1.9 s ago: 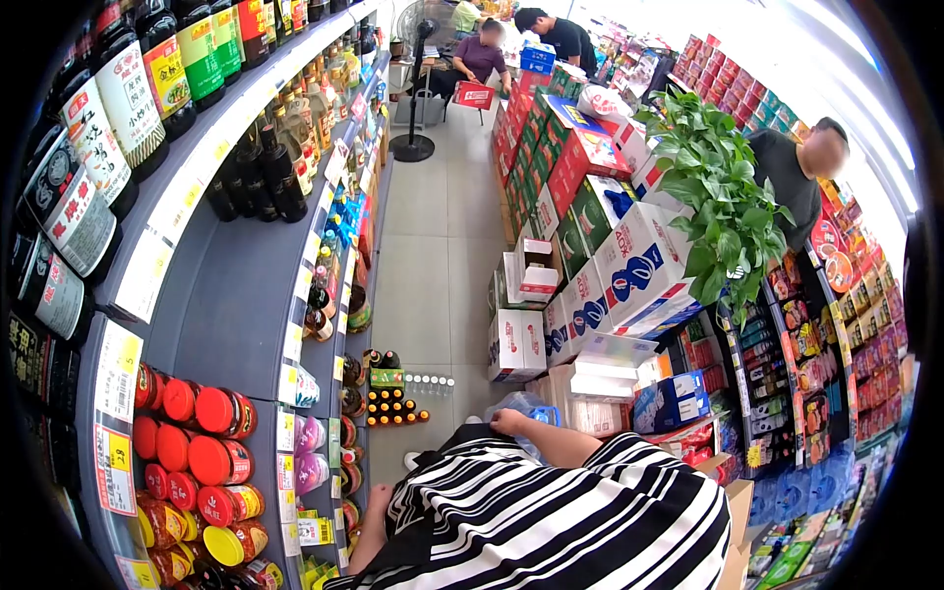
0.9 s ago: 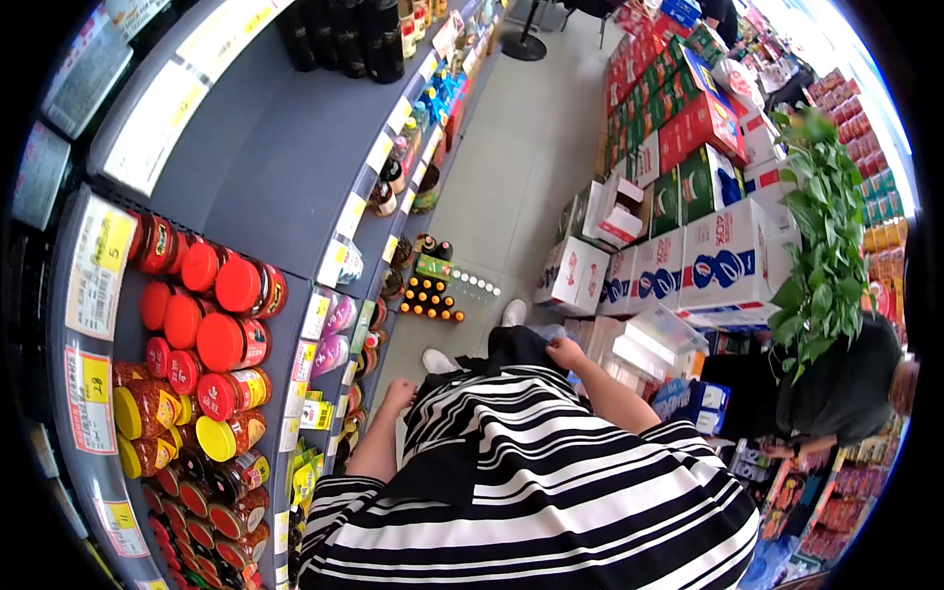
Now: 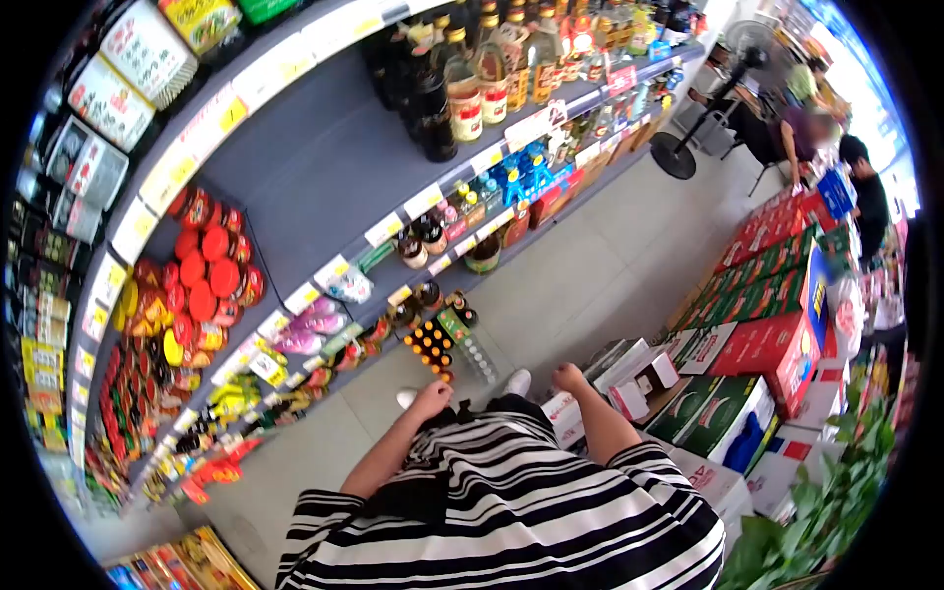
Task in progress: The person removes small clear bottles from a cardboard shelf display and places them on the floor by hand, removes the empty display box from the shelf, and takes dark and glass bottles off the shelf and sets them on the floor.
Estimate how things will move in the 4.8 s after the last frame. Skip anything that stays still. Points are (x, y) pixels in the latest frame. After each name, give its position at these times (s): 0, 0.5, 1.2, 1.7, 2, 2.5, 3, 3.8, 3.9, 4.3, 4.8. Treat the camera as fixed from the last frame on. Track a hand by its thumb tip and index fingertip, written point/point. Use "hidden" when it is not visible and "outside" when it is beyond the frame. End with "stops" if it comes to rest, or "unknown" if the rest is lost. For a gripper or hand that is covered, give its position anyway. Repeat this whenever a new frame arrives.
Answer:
tall black bottle with gold lettering: (432, 118) (432, 118) (432, 118) (432, 118) (432, 118) (432, 118) (427, 117) (425, 126) (438, 141) (498, 265) (522, 295)
left hand: (450, 391)/(450, 394) (420, 410)/(423, 414) (443, 433)/(443, 432) (471, 404)/(469, 409) (461, 401)/(465, 403) (466, 404)/(465, 406) (463, 406)/(462, 408) (461, 404)/(463, 409) (464, 403)/(463, 406) (466, 408)/(465, 409) (472, 412)/(473, 416)
right hand: (554, 373)/(557, 373) (541, 370)/(543, 373) (539, 305)/(541, 307) (545, 238)/(548, 243) (484, 106)/(484, 103) (415, 80)/(424, 60) (407, 81)/(418, 63) (419, 76)/(419, 50) (436, 94)/(439, 71) (504, 248)/(502, 225) (523, 290)/(521, 275)

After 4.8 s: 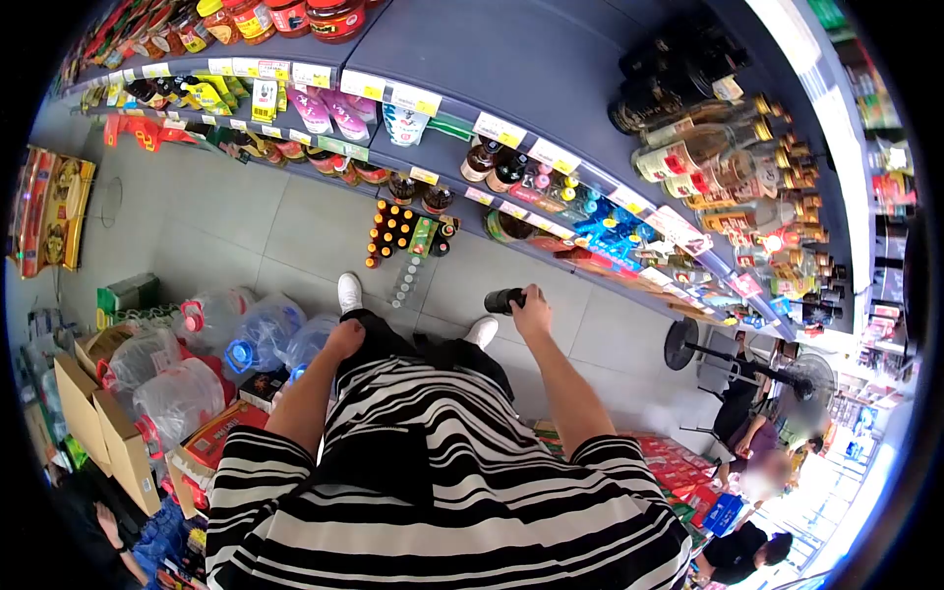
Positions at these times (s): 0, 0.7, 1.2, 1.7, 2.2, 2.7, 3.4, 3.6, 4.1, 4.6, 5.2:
tall black bottle with gold lettering: (504, 301) (480, 276) (466, 251) (460, 242) stops
tall black bottle with gold lettering: (649, 106) (649, 106) (649, 106) (649, 106) (649, 106) (649, 106) (649, 106) (649, 106) (656, 90) (661, 90) (645, 98)
left hand: (362, 329)/(359, 330) (372, 316)/(362, 306) (360, 287)/(349, 285) (357, 278)/(349, 278) (359, 276)/(351, 275) (364, 284)/(358, 283) (424, 270)/(417, 267) (563, 202)/(557, 201) (694, 98)/(684, 59) (701, 111)/(689, 74) (706, 120)/(690, 68)
right hand: (513, 303)/(526, 292) (487, 276)/(497, 268) (471, 249)/(480, 242) (463, 241)/(472, 236) (458, 235)/(466, 230) (454, 279)/(458, 279) (497, 319)/(497, 318) (516, 336)/(515, 336) (510, 369)/(510, 370) (511, 375)/(510, 376) (517, 376)/(514, 377)

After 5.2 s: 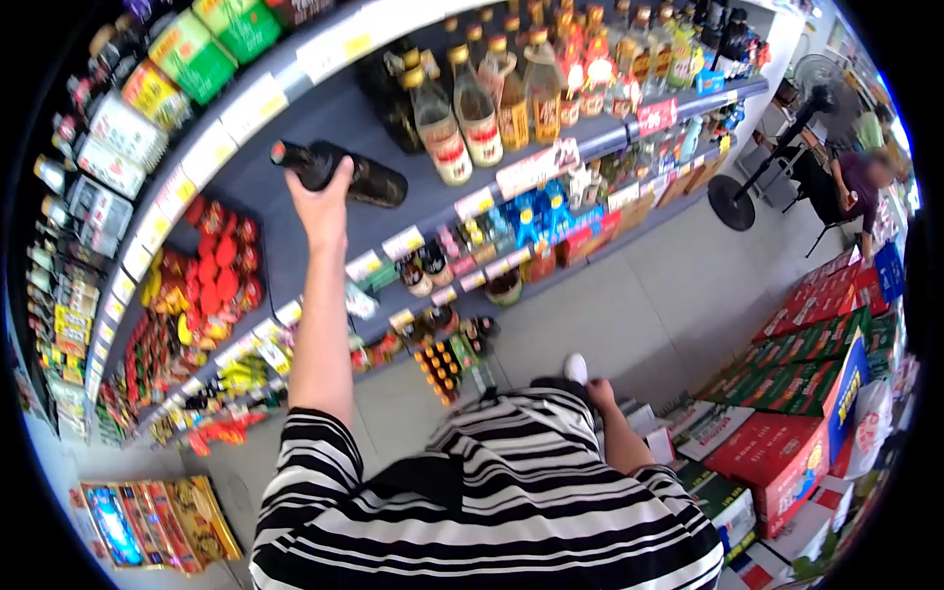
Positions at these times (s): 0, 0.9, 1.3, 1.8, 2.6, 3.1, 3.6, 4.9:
tall black bottle with gold lettering: (354, 177) (479, 354) (483, 363) (475, 361) (491, 370) (506, 359) (500, 346) (493, 338)
left hand: (347, 161)/(315, 156) (496, 375)/(480, 338) (501, 385)/(485, 347) (500, 381)/(479, 345) (488, 381)/(472, 360) (460, 450)/(452, 452) (462, 448)/(444, 444) (467, 445)/(453, 446)
right hand: (586, 384)/(588, 386) (477, 372)/(490, 338) (489, 376)/(498, 348) (483, 377)/(487, 348) (474, 373)/(482, 356) (502, 360)/(507, 348) (497, 346)/(501, 336) (487, 342)/(492, 332)

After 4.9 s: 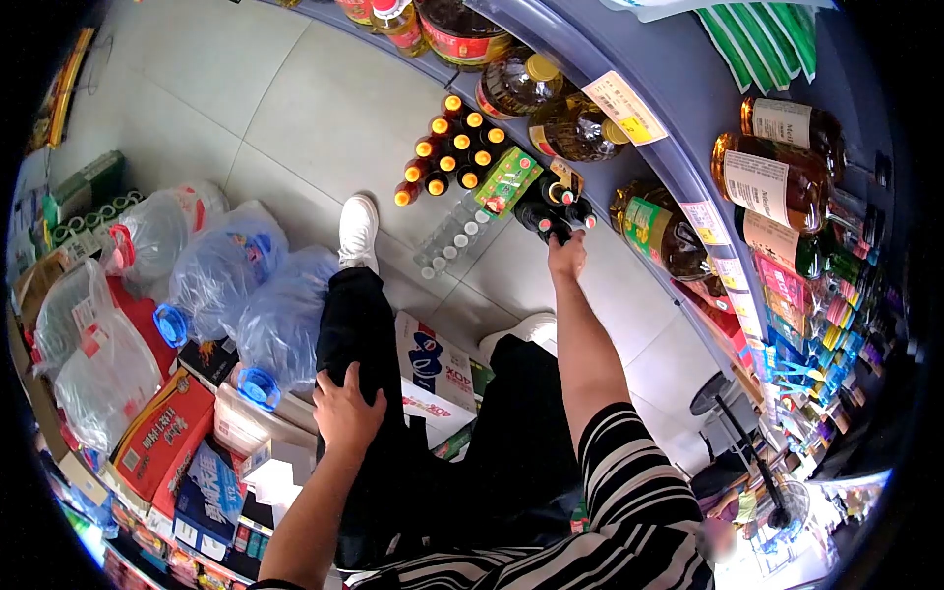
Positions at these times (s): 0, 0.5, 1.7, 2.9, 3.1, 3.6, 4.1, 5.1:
left hand: (377, 395)/(351, 366) (381, 401)/(362, 376) (428, 443)/(415, 413) (376, 436)/(371, 406) (371, 418)/(371, 396) (364, 397)/(362, 373) (336, 429)/(335, 402) unknown
right hand: (552, 234)/(573, 233) (515, 335)/(522, 337) (727, 491)/(726, 479) unknown

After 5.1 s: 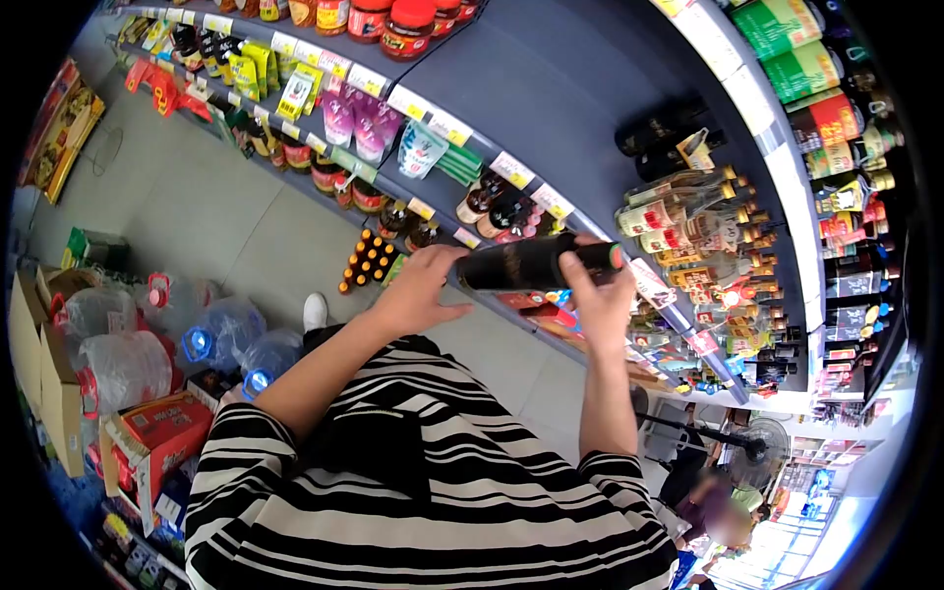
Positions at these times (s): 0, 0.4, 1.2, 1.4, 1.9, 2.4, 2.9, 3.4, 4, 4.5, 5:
tall black bottle with gold lettering: (524, 264) (461, 332) (434, 365) (427, 363) (411, 351) (427, 332) (419, 316) stops
left hand: (468, 306)/(466, 254) (444, 349)/(448, 308) (417, 366)/(425, 337) (410, 363)/(418, 337) (396, 358)/(393, 342) (336, 355)/(320, 334) (338, 350)/(323, 330) (339, 357)/(326, 336) stops
right hand: (567, 258)/(582, 243) (466, 325)/(476, 312) (446, 360)/(441, 341) (438, 358)/(432, 339) (422, 357)/(422, 341) (431, 338)/(434, 326) (419, 318)/(431, 313) (417, 315)/(425, 309) (418, 313)/(428, 307) (420, 317)/(429, 311) (425, 338)/(433, 335)

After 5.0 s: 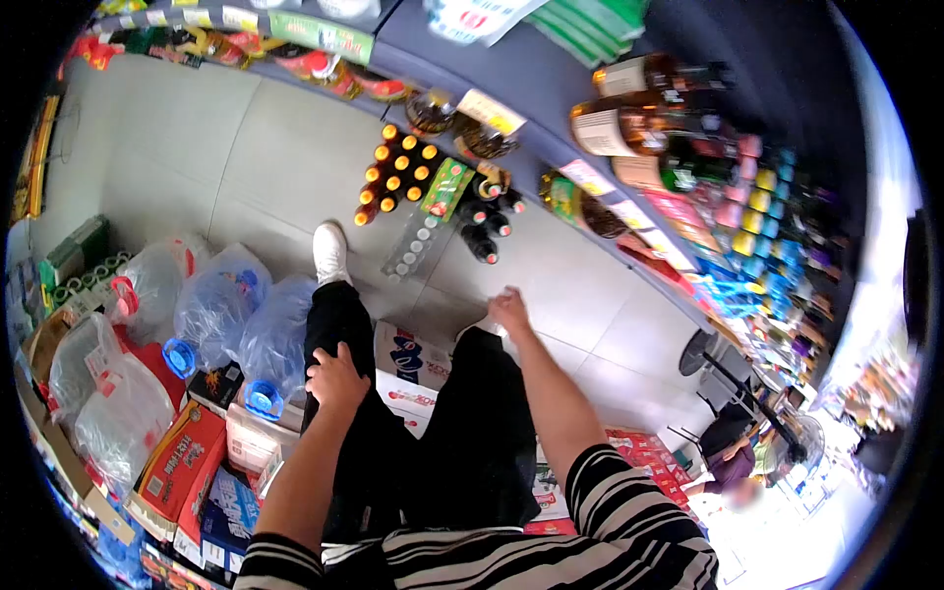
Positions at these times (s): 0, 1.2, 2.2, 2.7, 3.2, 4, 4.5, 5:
tall black bottle with gold lettering: hidden hidden hidden hidden hidden hidden (694, 560) (642, 501)
left hand: (365, 382)/(341, 350) (389, 361)/(378, 341) (316, 361)/(318, 355) (320, 361)/(321, 352) (317, 364)/(320, 355) (529, 567)/(522, 511) unknown

